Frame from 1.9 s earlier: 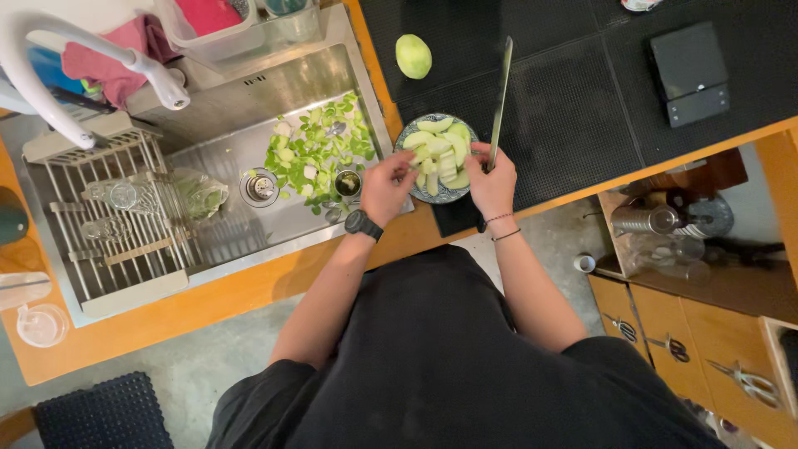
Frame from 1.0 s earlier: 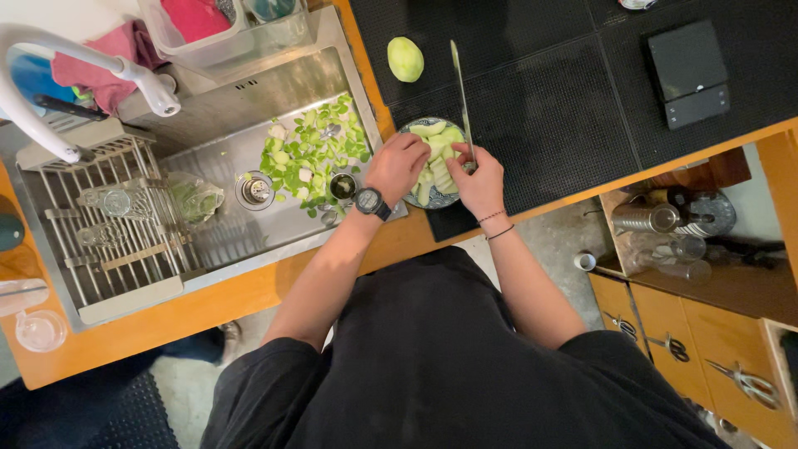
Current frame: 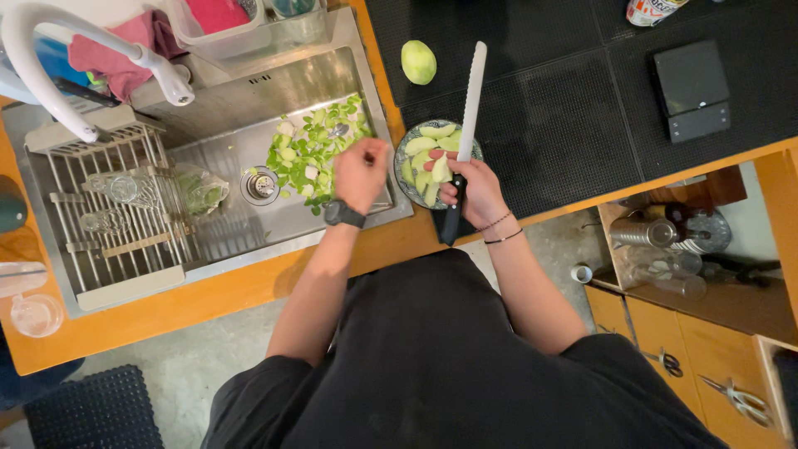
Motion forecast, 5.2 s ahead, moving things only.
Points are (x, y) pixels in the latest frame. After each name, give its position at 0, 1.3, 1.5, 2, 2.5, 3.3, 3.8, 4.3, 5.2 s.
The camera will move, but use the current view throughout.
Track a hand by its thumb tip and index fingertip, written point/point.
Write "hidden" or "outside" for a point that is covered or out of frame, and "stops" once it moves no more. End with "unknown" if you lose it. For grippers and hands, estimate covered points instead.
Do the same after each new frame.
serrated knife with black handle: (465, 145) (432, 122) (421, 126) (489, 114) (458, 137) (465, 141) (465, 152) (464, 168) (473, 158)
pale green fruit slice: (440, 168) (440, 150) (436, 152) hidden hidden hidden hidden hidden hidden
left hand: (384, 146)/(382, 145) (437, 159)/(436, 155) (431, 153)/(428, 155) (377, 167)/(373, 164) (431, 190)/(423, 191) (434, 172)/(431, 167) (429, 170)/(431, 173) (384, 172)/(387, 173) (407, 164)/(402, 161)
right hand: (451, 160)/(433, 155) (434, 166)/(438, 138) (426, 163)/(433, 142) (466, 147)/(470, 145) (447, 180)/(456, 171) (439, 168)/(441, 164) (448, 167)/(441, 170) (455, 164)/(444, 168) (455, 164)/(449, 167)

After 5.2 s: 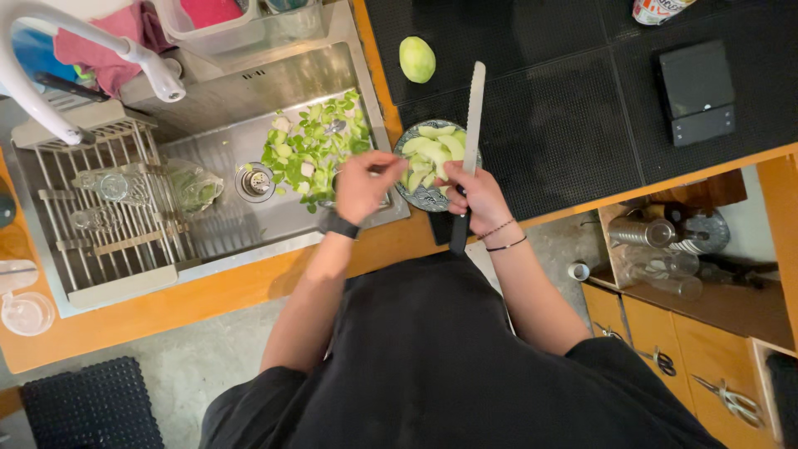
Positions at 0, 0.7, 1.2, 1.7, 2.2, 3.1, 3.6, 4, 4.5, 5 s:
serrated knife with black handle: (470, 160) (466, 122) (455, 151) (462, 146) (448, 134) (450, 138) (451, 140) (476, 142) (460, 131) (463, 141)
pale green fruit slice: hidden hidden (429, 173) (437, 169) (435, 157) (420, 170) (404, 170) (435, 146) (420, 159) (429, 173)
left hand: (402, 166)/(397, 163) (369, 160)/(363, 165) (423, 187)/(413, 181) (430, 171)/(429, 176) (432, 165)/(423, 166) (407, 160)/(413, 157) (383, 162)/(390, 165) (317, 150)/(307, 140) (416, 159)/(411, 149) (416, 168)/(421, 165)
right hand: (451, 166)/(446, 169) (447, 159)/(458, 151) (428, 181)/(444, 169) (445, 166)/(445, 169) (438, 163)/(436, 176) (432, 167)/(428, 164) (418, 164)/(418, 168) (443, 150)/(443, 142) (430, 165)/(428, 160) (438, 157)/(427, 166)

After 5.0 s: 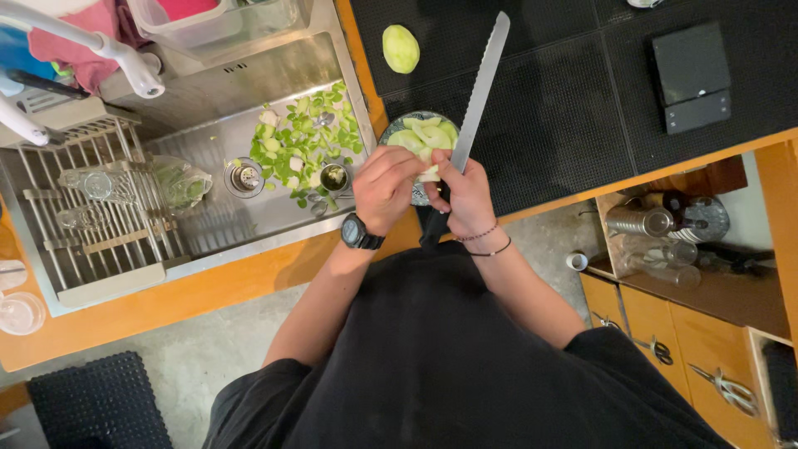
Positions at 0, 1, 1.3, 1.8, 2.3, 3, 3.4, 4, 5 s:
serrated knife with black handle: (465, 137) (471, 135) (468, 146) (487, 141) (476, 129) (487, 123) (461, 121) (491, 122) (391, 152)
peeled green fruit: (400, 49) (400, 49) (400, 49) (400, 49) (400, 49) (400, 49) (400, 49) (415, 36) (373, 166)
pale green fruit slice: (429, 171) (426, 157) (432, 171) (450, 138) (439, 161) hidden hidden hidden hidden
left hand: (416, 166)/(422, 164) (412, 160)/(411, 155) (410, 168)/(419, 161) (347, 157)/(345, 155) (363, 159)/(360, 151) (409, 166)/(407, 162) (415, 156)/(414, 139) (435, 51)/(387, 13) (385, 165)/(381, 136)
right hand: (439, 154)/(427, 163) (427, 161)/(425, 154) (430, 166)/(432, 155) (463, 137)/(455, 135) (442, 158)/(448, 152) (463, 151)/(468, 147) (459, 152)/(459, 142) (468, 149)/(466, 145) (419, 172)/(419, 192)

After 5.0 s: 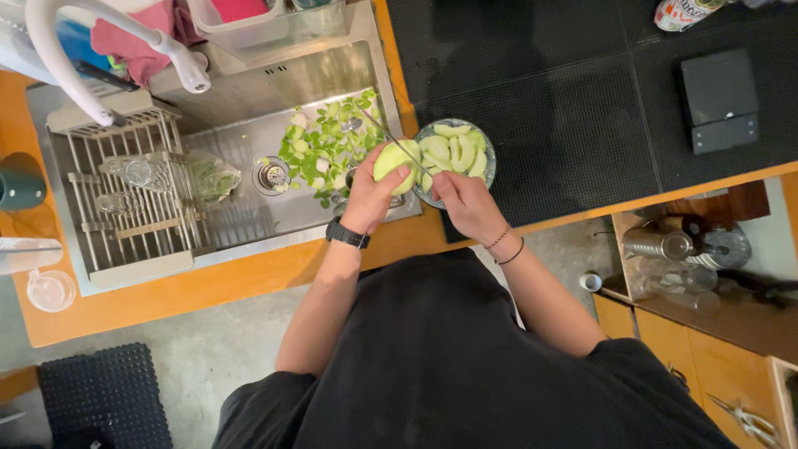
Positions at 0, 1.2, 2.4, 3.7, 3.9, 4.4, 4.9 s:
serrated knife with black handle: (411, 157) (426, 169) (478, 136) (422, 173) (420, 173) (415, 168) (442, 165)
peeled green fruit: (397, 166) (413, 176) (418, 183) (408, 166) (405, 167) (408, 168) (417, 172)
left hand: (405, 169)/(402, 143) (426, 188)/(419, 157) (424, 195)/(435, 170) (423, 174)/(419, 154) (423, 180)/(413, 152) (422, 188)/(416, 154) (426, 190)/(424, 169)
right hand: (438, 176)/(436, 197) (441, 181)/(446, 211) (463, 162)/(455, 178) (429, 175)/(426, 194) (429, 175)/(424, 189) (433, 175)/(443, 214) (431, 190)/(446, 203)

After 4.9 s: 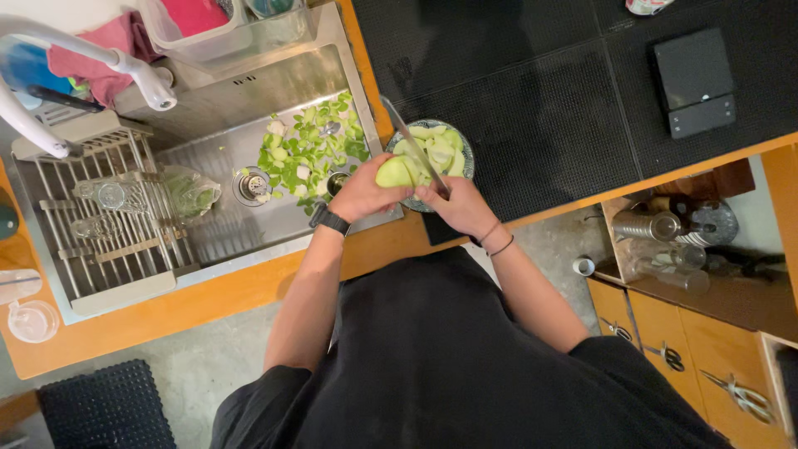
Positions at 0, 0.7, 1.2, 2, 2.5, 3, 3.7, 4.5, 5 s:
serrated knife with black handle: (425, 163) (419, 160) (459, 126) (399, 175) (392, 171) (397, 170) (433, 146) (399, 179) (397, 176)
peeled green fruit: (398, 173) (395, 187) (380, 179) (382, 165) (386, 165) (388, 164) stops
left hand: (410, 190)/(407, 168) (404, 208)/(408, 193) (388, 202)/(397, 164) (390, 179)/(392, 158) (401, 180)/(397, 160) (406, 178)/(390, 147) (406, 183)/(403, 157) (398, 182)/(393, 155) (410, 179)/(391, 143)
right hand: (415, 190)/(432, 201) (415, 195)/(412, 175) (436, 157)/(436, 170) (411, 184)/(417, 200) (406, 183)/(417, 199) (408, 180)/(411, 199) (437, 162)/(435, 193) (413, 185)/(416, 201) (410, 182)/(407, 198)

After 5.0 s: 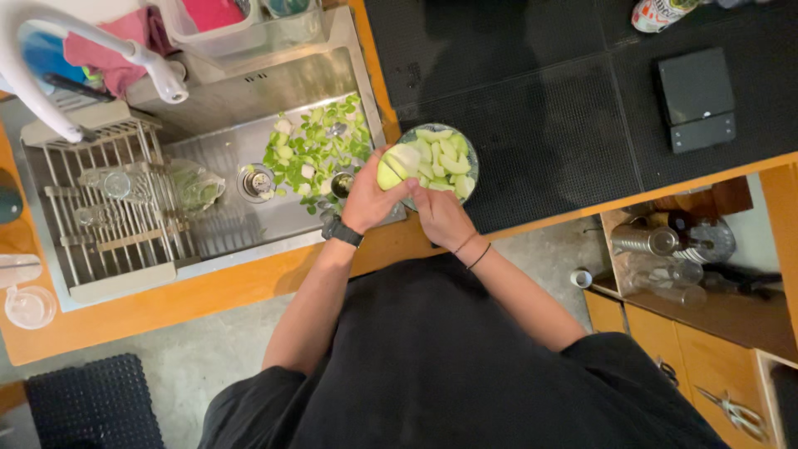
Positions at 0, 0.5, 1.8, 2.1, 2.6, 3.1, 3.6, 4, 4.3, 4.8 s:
serrated knife with black handle: (401, 178) (401, 176) (441, 152) (420, 193) (396, 180) (398, 182) (406, 176) (400, 175) (404, 177) (429, 145)
peeled green fruit: (398, 166) (396, 174) (390, 163) (379, 162) (391, 168) (391, 166) (399, 164) (399, 167) (398, 169) (403, 181)
left hand: (415, 182)/(397, 146) (406, 193)/(404, 158) (369, 155)/(391, 140) (358, 144)/(385, 133) (363, 145)/(393, 137) (368, 144)/(395, 133) (373, 145)/(405, 138) (371, 140)/(409, 138) (351, 147)/(409, 140) (384, 150)/(418, 151)
right hand: (414, 185)/(410, 201) (422, 181)/(434, 218) (448, 185)/(458, 178) (437, 182)/(437, 198) (412, 192)/(420, 210) (414, 195)/(420, 213) (418, 189)/(415, 203) (418, 184)/(422, 221) (419, 178)/(428, 215) (408, 183)/(421, 172)

